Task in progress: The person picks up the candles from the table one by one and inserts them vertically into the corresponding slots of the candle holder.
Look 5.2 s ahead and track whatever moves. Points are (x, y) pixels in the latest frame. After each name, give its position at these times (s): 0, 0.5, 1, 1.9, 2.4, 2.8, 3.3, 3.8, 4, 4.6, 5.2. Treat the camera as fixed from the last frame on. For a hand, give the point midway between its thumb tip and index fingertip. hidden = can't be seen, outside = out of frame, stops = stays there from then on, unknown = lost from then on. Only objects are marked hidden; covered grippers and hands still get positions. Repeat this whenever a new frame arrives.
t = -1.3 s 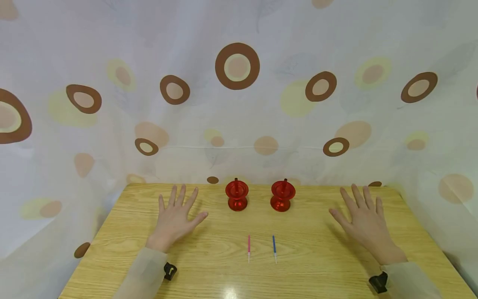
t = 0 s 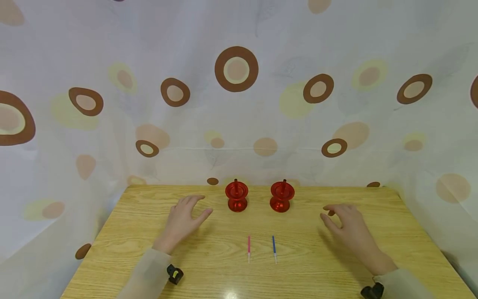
left hand: (216, 201) (219, 201) (221, 200) (225, 199) (227, 198) (228, 197) (231, 196) unknown
right hand: (324, 211) (314, 216) (306, 218) (295, 222) (291, 225) (287, 225) (282, 227) (276, 229) (274, 230) (267, 233) (262, 236)

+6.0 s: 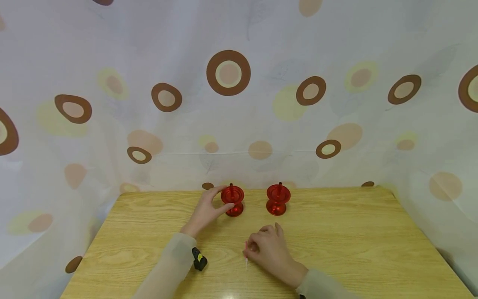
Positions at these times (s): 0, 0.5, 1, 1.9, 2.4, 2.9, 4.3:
pink birthday candle: (246, 253) (245, 253) (246, 251) (242, 241) (244, 220) (245, 212) (238, 190)
right hand: (252, 246) (250, 248) (251, 249) (249, 237) (250, 219) (250, 211) (241, 185)

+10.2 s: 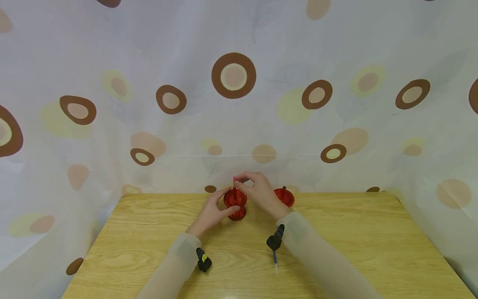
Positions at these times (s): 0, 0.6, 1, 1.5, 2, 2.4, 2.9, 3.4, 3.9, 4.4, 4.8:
left hand: (241, 194) (236, 194) (235, 197) (234, 200) (231, 204) (233, 209) (236, 215) (241, 218) (247, 223) (252, 225) (257, 229)
right hand: (240, 181) (246, 184) (252, 189) (259, 195) (269, 202) (275, 206) (282, 211) (290, 214) (298, 214) (304, 215) (307, 214)

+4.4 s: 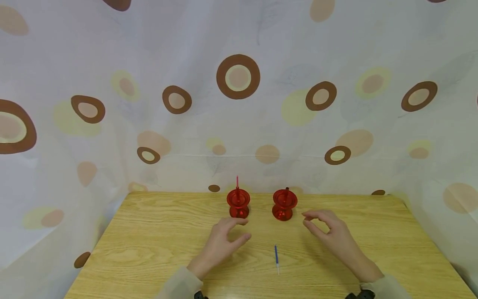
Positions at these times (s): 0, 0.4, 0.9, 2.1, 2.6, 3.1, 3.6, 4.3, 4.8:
blue birthday candle: (277, 259) (277, 259) (277, 259) (277, 259) (278, 260) (280, 259) (277, 256) (274, 249) (272, 236)
left hand: (254, 224) (260, 229) (270, 240) (280, 251) (283, 251) (285, 253) (281, 253) (275, 247) (276, 232)
right hand: (307, 216) (310, 215) (311, 212) (301, 199) (295, 195) stops

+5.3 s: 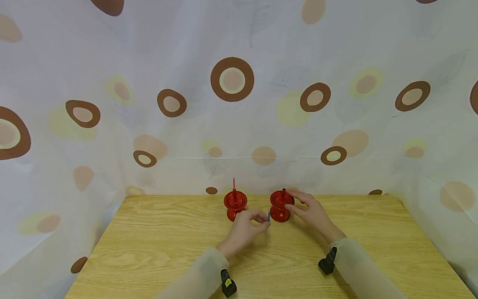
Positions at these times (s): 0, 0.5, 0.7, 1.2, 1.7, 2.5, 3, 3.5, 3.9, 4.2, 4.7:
blue birthday candle: (269, 223) (271, 212) (274, 210) (275, 202) (275, 195) (278, 188) (280, 184) (283, 182) stops
left hand: (274, 221) (276, 211) (279, 209) (281, 201) (281, 193) (284, 187) (286, 183) (287, 181) stops

